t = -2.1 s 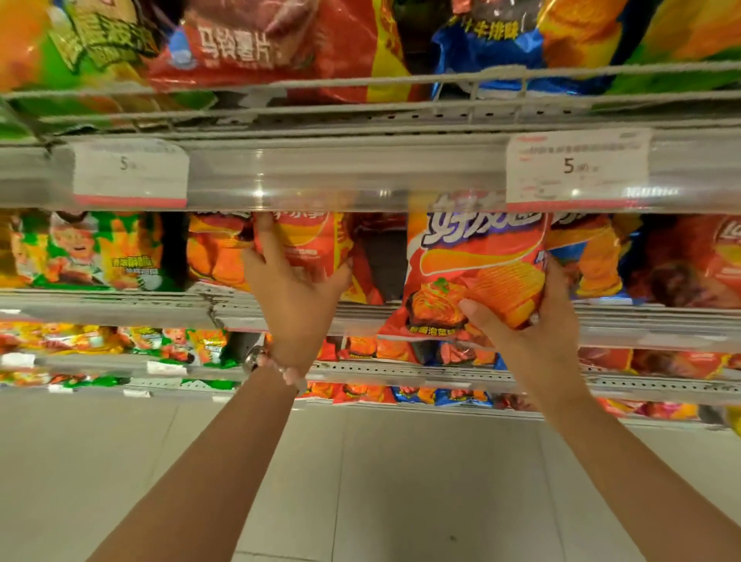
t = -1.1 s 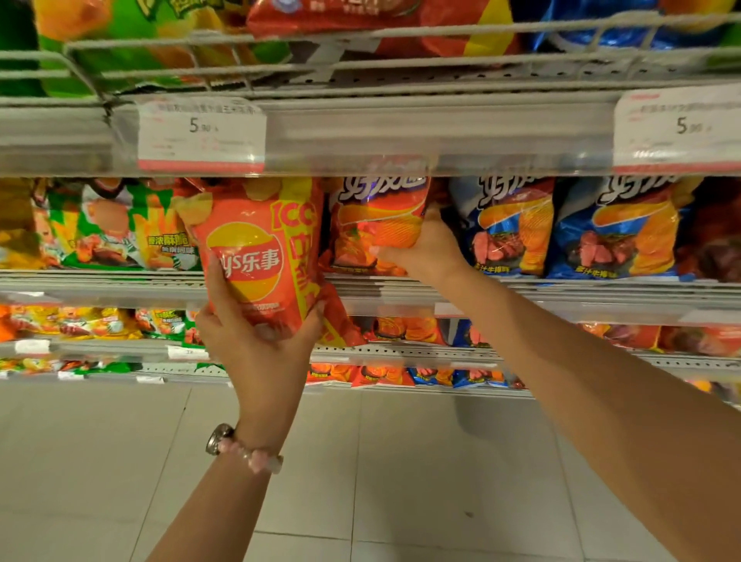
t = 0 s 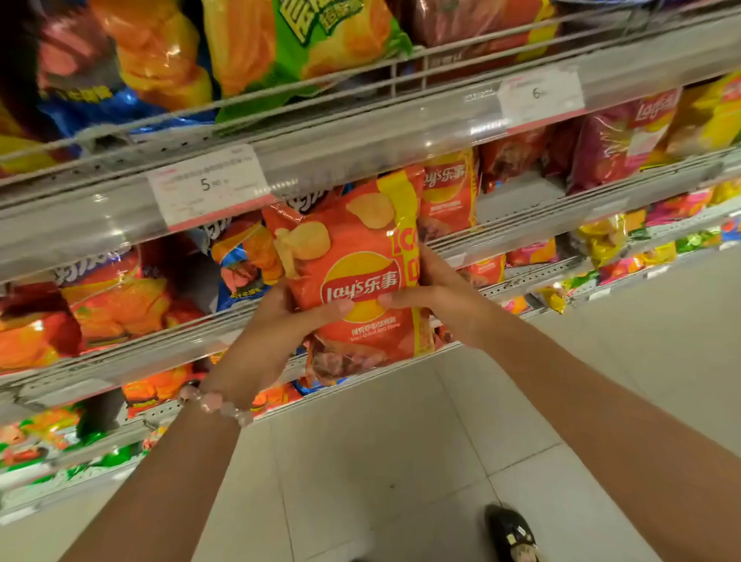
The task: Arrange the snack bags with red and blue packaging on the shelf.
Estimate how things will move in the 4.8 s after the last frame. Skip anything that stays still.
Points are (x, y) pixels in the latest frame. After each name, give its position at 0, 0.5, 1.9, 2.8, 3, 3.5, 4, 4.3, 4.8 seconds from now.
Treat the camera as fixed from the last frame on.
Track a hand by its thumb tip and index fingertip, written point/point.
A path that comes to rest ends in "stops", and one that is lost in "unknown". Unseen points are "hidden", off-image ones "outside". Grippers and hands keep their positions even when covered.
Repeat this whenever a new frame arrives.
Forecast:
red Lay's chip bag: (353, 278) (501, 227) (518, 177) (525, 189) stops
green turtle snack bag: (301, 44) (301, 44) (301, 44) (301, 44) (301, 44) (301, 44) (301, 44) (301, 44) (271, 5)
left hand: (358, 304)/(338, 266) (522, 237)/(499, 218) (454, 163)/(520, 79) outside outside outside (507, 5)/outside (499, 13)/outside outside
right hand: (379, 304)/(378, 249) (514, 269)/(529, 211) (526, 181)/(551, 160) outside outside outside outside outside outside

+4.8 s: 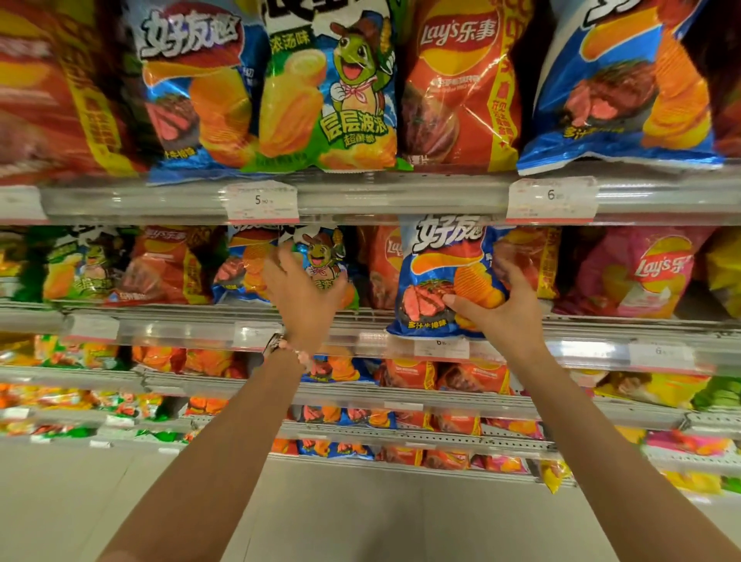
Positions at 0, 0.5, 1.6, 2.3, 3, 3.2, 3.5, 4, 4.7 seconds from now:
blue Haoyouqu chip bag: (449, 276) (409, 276) (321, 263) (313, 266) stops
green turtle snack bag: (318, 262) (315, 267) (202, 265) (218, 272) (220, 269) (219, 270) (211, 271) (164, 260) (162, 264)
red Lay's chip bag: (164, 267) (164, 267) (164, 267) (164, 267) (186, 263) (182, 266) (148, 269) (74, 269) (143, 271)
left hand: (343, 272)/(293, 248) (331, 272)/(281, 254) (205, 286)/(153, 255) (206, 290)/(170, 255) (173, 279)/(143, 249) (161, 274)/(137, 247) (112, 272)/(89, 235) (29, 280)/outside (92, 296)/(71, 240)
right hand: (446, 297)/(486, 254) (394, 299)/(447, 258) (308, 281)/(355, 253) (199, 271)/(232, 244) (211, 261)/(225, 241) (207, 259)/(231, 241) (198, 260)/(221, 241) (156, 248)/(177, 244) (153, 233)/(185, 231)

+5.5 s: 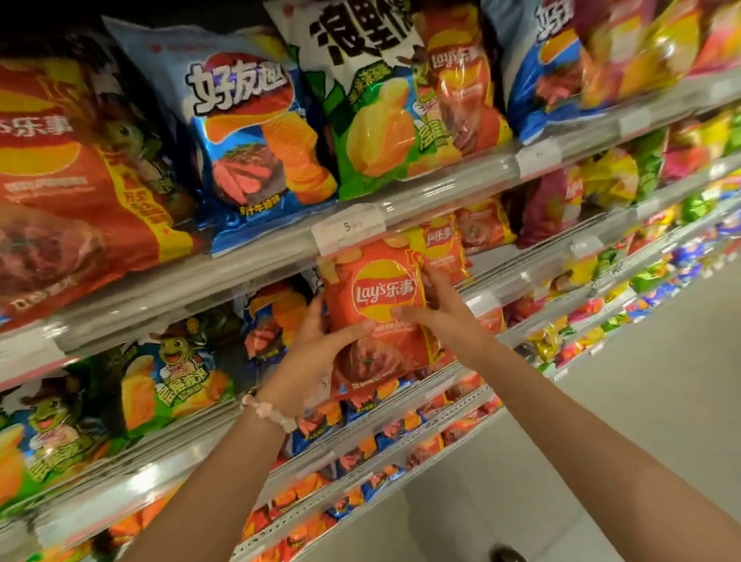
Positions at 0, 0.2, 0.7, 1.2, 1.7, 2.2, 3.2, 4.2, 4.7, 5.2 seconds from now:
red Lay's chip bag: (380, 311) (425, 292) (503, 244) (511, 223) (492, 231) (503, 226) stops
blue Haoyouqu chip bag: (544, 64) (544, 64) (544, 64) (544, 64) (544, 64) (544, 64) (537, 55) (558, 40) (475, 57) (372, 96)
green turtle snack bag: (370, 95) (370, 95) (370, 95) (370, 95) (370, 95) (370, 95) (370, 95) (380, 90) (301, 101) (213, 124)
left hand: (376, 325)/(345, 289) (418, 302)/(383, 274) (503, 273)/(451, 244) (453, 299)/(448, 231) (452, 319)/(433, 243) (492, 261)/(471, 217) (507, 182)/(498, 86) (449, 117)/(364, 38) (381, 136)/(262, 16) (305, 159)/(143, 39)
right hand: (390, 310)/(405, 267) (430, 288)/(445, 249) (501, 239)/(509, 208) (508, 210)/(516, 187) (494, 221)/(496, 204) (510, 213)/(512, 192) (534, 86)/(559, 5) (563, 58)/outside (475, 70)/outside (359, 114)/(397, 38)

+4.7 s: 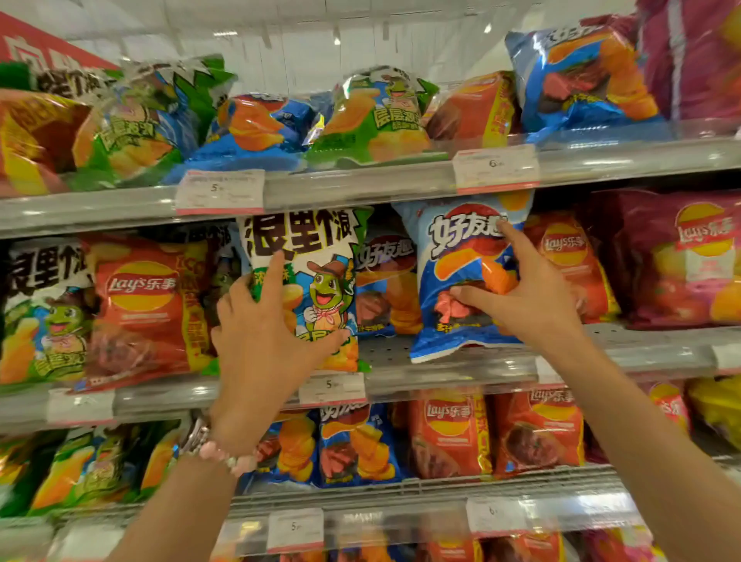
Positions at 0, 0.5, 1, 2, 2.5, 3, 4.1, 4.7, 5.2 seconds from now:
blue Haoyouqu chip bag: (465, 273) (385, 283) (382, 285) (394, 288) stops
green turtle snack bag: (303, 290) (237, 298) (243, 295) (242, 301) (251, 303) (262, 307) (198, 288) (173, 297) (173, 297)
red Lay's chip bag: (145, 311) (145, 311) (145, 311) (145, 311) (155, 303) (159, 293) (31, 349) (200, 340) (407, 324)
left hand: (346, 328)/(276, 247) (275, 336)/(203, 258) (277, 337)/(205, 257) (271, 353)/(198, 266) (135, 327)/(80, 287) (124, 328)/(94, 296) outside (141, 403)/(130, 336) (401, 391)/(352, 310)
right hand: (454, 287)/(499, 215) (363, 298)/(414, 245) (369, 317)/(411, 256) (216, 327)/(289, 249) (239, 326)/(303, 265) (249, 332)/(307, 270) (166, 314)/(235, 274) (118, 330)/(241, 261) (397, 331)/(462, 273)

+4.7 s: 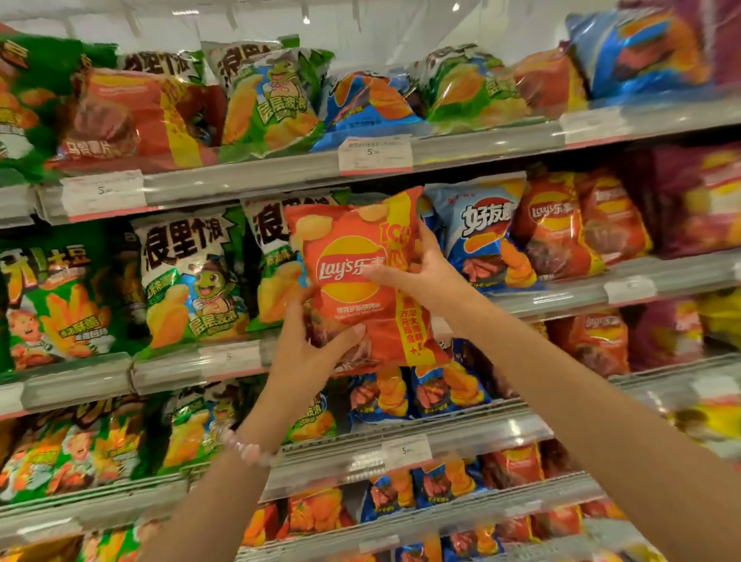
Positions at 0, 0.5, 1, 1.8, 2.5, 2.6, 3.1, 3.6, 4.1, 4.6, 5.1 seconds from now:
red Lay's chip bag: (365, 284) (542, 256) (657, 222) (626, 218) (660, 212) stops
blue Haoyouqu chip bag: (639, 53) (639, 53) (639, 53) (639, 53) (639, 53) (639, 53) (629, 59) (631, 49) (625, 23) (606, 6) (495, 46)
green turtle snack bag: (472, 90) (472, 90) (472, 90) (472, 90) (472, 90) (472, 90) (472, 90) (472, 90) (488, 86) (495, 41) outside
left hand: (366, 325)/(325, 280) (568, 296)/(499, 247) (702, 232)/(618, 207) (603, 307)/(594, 235) (638, 241)/(631, 203) (652, 197)/(648, 159) (589, 153)/(601, 86) (591, 152)/(599, 90) (511, 106)/(480, 46) (529, 73)/(479, 22) (450, 37)/outside
right hand: (362, 263)/(405, 212) (563, 250)/(589, 208) (681, 229)/(704, 177) (649, 215)/(660, 187) (686, 190)/(684, 168) (711, 168)/(690, 154) (635, 77)/(674, 10) (632, 73)/(683, 6) (624, 41)/outside (597, 28)/outside (487, 64)/outside

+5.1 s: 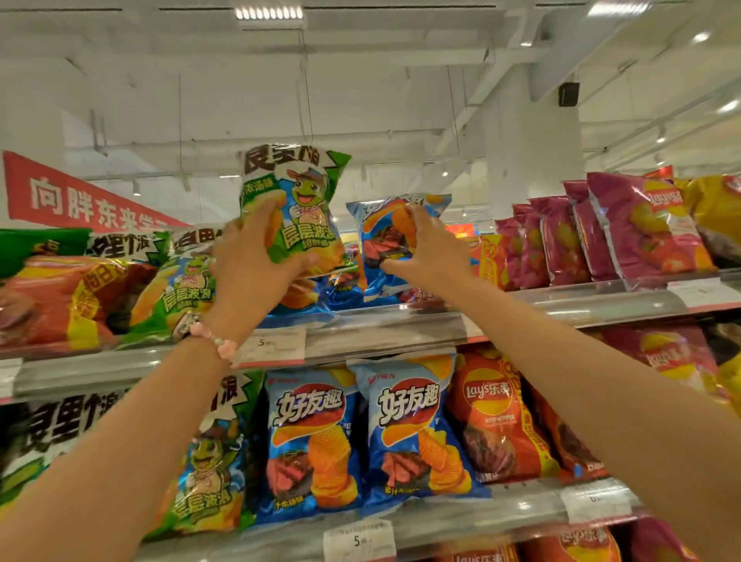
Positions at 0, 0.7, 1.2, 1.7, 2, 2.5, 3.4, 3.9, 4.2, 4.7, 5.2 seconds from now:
blue Haoyouqu chip bag: (396, 243) (380, 275) stops
green turtle snack bag: (292, 209) (261, 224) (296, 207) (298, 197) (278, 203) (170, 248) (142, 294) (162, 318) stops
green turtle snack bag: (179, 290) (179, 290) (179, 290) (202, 280) (174, 243) (119, 169) (144, 189) (198, 214) (199, 212) (216, 203) (209, 200)
red Lay's chip bag: (64, 304) (64, 304) (64, 304) (64, 304) (64, 304) (64, 304) (64, 304) (64, 304) (64, 304) (90, 298) (64, 251)
left hand: (324, 252)/(282, 194) (291, 268)/(253, 204) (293, 239)/(249, 193) (220, 278)/(170, 259) (163, 232)/(135, 230) (82, 180)/(49, 177) (92, 212)/(62, 197) (169, 247)/(104, 197) (172, 250)/(111, 197) (75, 309)/(14, 259) (20, 262)/outside
right hand: (383, 261)/(410, 205) (319, 214)/(350, 212) (298, 228)/(320, 209) (297, 218)/(328, 199) (279, 221)/(321, 191) (184, 250)/(232, 215) (170, 286)/(197, 294) (141, 222)/(206, 198) (138, 233)/(201, 195) (165, 213)/(222, 194) (155, 209)/(206, 194)

